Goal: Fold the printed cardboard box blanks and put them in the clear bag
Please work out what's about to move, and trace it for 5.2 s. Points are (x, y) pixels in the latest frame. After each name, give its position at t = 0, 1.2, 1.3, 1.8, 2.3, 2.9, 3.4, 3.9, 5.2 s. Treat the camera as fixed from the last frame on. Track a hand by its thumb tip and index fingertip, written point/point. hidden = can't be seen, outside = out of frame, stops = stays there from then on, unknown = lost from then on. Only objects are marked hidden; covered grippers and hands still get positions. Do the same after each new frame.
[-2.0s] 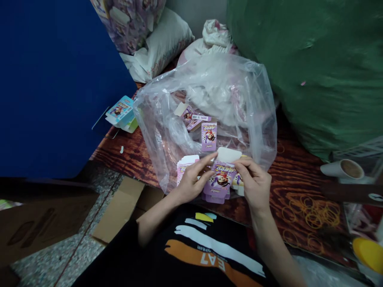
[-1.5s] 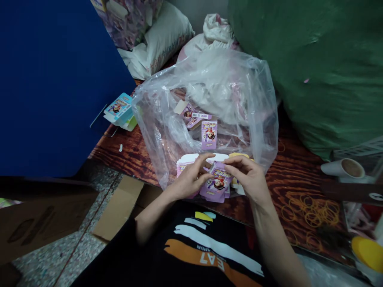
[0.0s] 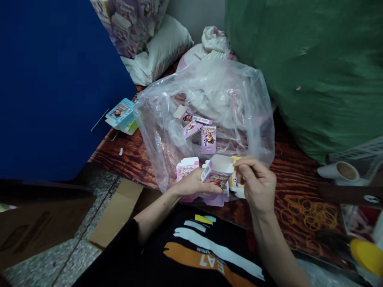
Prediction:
purple printed cardboard box: (217, 175) (216, 185) (216, 185) (212, 191) (214, 146) (208, 166) (194, 105) (193, 111) (193, 111)
left hand: (225, 194)/(223, 183) (211, 178)/(214, 161) (211, 179)/(214, 161) (210, 183)/(218, 174) (209, 134)/(219, 120) (207, 158)/(215, 151) (202, 110)/(190, 78) (219, 201)/(225, 182) (210, 175)/(208, 155)
right hand: (235, 165)/(230, 171) (223, 168)/(225, 169) (222, 168)/(224, 168) (222, 179)/(219, 179) (234, 166)/(229, 162) (216, 155)/(212, 154) (216, 185)/(210, 168) (217, 169)/(218, 177) (223, 165)/(221, 166)

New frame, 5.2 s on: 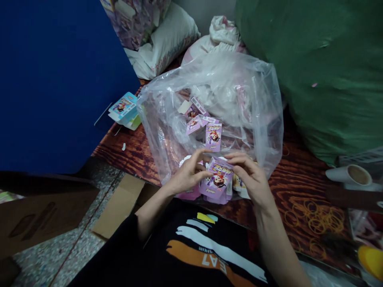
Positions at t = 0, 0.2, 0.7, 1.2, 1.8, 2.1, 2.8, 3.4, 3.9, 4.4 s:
purple printed cardboard box: (217, 179) (217, 182) (217, 186) (206, 105) (207, 110) stops
purple printed cardboard box: hidden hidden hidden (216, 182) (218, 184) (215, 179) (223, 179) (217, 181) (212, 179) (207, 97)
left hand: (215, 174)/(213, 153) (216, 178)/(217, 157) (216, 180)/(219, 157) (209, 114)/(197, 81) (227, 204)/(230, 190) (219, 187)/(224, 183) (216, 171)/(219, 161) (213, 172)/(217, 154) (210, 170)/(219, 166) (208, 132)/(206, 101)
right hand: (230, 164)/(227, 165) (224, 165)/(226, 164) (228, 174)/(225, 170) (220, 179)/(217, 167) (223, 174)/(226, 184) (234, 170)/(228, 169) (235, 161)/(235, 154) (222, 165)/(225, 166) (219, 169)/(217, 168) (218, 189)/(213, 186)

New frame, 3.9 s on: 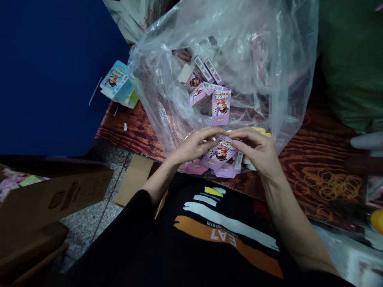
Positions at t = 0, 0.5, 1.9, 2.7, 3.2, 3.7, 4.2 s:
purple printed cardboard box: (220, 154) (214, 51) (208, 58) stops
purple printed cardboard box: hidden (226, 155) (229, 155) (223, 135) (221, 140) (254, 138) (235, 147)
left hand: (219, 144)/(230, 138) (217, 95)/(214, 49) (214, 137)/(219, 126) (235, 148)/(234, 141) (232, 142)/(229, 138) (163, 101)/(164, 94) (117, 114)/(108, 106)
right hand: (229, 141)/(227, 140) (227, 162)/(222, 160) (235, 159)/(228, 140) (238, 124)/(235, 129) (238, 126)/(232, 115) (273, 122)/(270, 125) (245, 132)/(247, 133)

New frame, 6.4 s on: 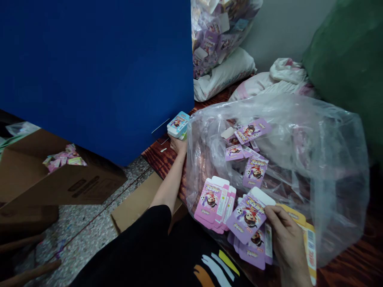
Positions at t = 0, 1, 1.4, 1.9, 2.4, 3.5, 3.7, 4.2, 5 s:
purple printed cardboard box: (248, 216) (264, 218) (256, 221) (270, 232) (259, 232) (303, 146) (300, 193) stops
purple printed cardboard box: (254, 243) (254, 243) (254, 243) (254, 243) (254, 243) (254, 243) (250, 228) (268, 232) (270, 234)
stack of blue and green box blanks: (179, 126) (178, 143) stops
left hand: (188, 137)/(170, 132) (170, 161)/(166, 150) (253, 217)/(254, 202) (264, 227)/(271, 207) (256, 228)/(257, 198) (224, 193)/(229, 186) (237, 203)/(243, 197) (271, 267)/(266, 243) (257, 226)/(262, 208)
right hand: (263, 207)/(263, 210) (283, 212)/(280, 217) (268, 210)/(267, 209) (289, 220)/(292, 209) (270, 209)/(270, 209) (253, 223)/(249, 207) (251, 234)/(247, 214) (277, 229)/(271, 236) (286, 220)/(284, 211)

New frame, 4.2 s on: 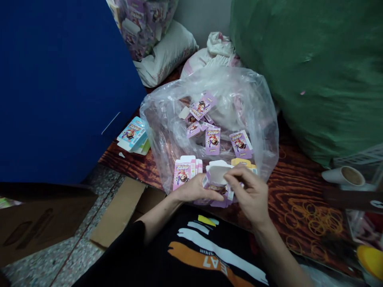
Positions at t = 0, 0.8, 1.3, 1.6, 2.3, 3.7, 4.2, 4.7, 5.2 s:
purple printed cardboard box: (218, 179) (223, 180) (219, 185) (217, 186) (218, 124) stops
purple printed cardboard box: hidden hidden hidden hidden (217, 183) (221, 183) (217, 186) (217, 191) (219, 123)
left hand: (226, 202)/(225, 189) (216, 179)/(219, 165) (217, 185)/(215, 164) (215, 183)/(215, 161) (198, 164)/(200, 153) (214, 178)/(219, 165) (213, 178)/(213, 162) (215, 181)/(220, 169) (223, 128)/(218, 98)
right hand: (225, 174)/(223, 182) (234, 166)/(233, 160) (224, 168)/(226, 168) (227, 174)/(222, 173) (222, 184)/(219, 169) (232, 168)/(230, 170) (223, 171)/(225, 173) (226, 177)/(222, 178) (222, 187)/(219, 171)

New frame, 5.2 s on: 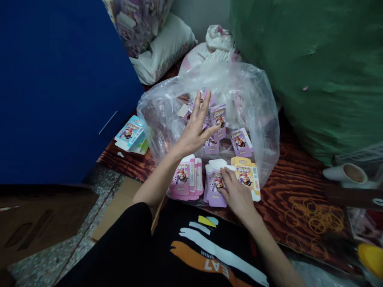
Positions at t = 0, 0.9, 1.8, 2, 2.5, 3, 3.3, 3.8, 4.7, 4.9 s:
purple printed cardboard box: (218, 120) (218, 149) stops
purple printed cardboard box: (217, 184) (216, 178) (221, 185) (222, 190) (217, 194) (226, 102) (219, 112) stops
pink printed cardboard box: (181, 177) (181, 177) (181, 177) (181, 177) (181, 177) (181, 177) (189, 176) (214, 181) (218, 184) (219, 189)
left hand: (221, 126)/(216, 94) (223, 188)/(222, 183) (219, 183)/(215, 162) (218, 187)/(219, 163) (217, 186)/(224, 176) (183, 151)/(176, 139) (183, 155)/(181, 147) (222, 191)/(222, 185) (216, 180)/(213, 162) (217, 183)/(217, 163)
right hand: (221, 186)/(218, 170) (236, 168)/(228, 166) (229, 170)/(230, 173) (228, 169)/(229, 169) (226, 183)/(225, 183) (187, 178)/(181, 160) (203, 166)/(200, 167) (231, 167)/(226, 167) (223, 172)/(224, 174) (222, 169)/(225, 172)

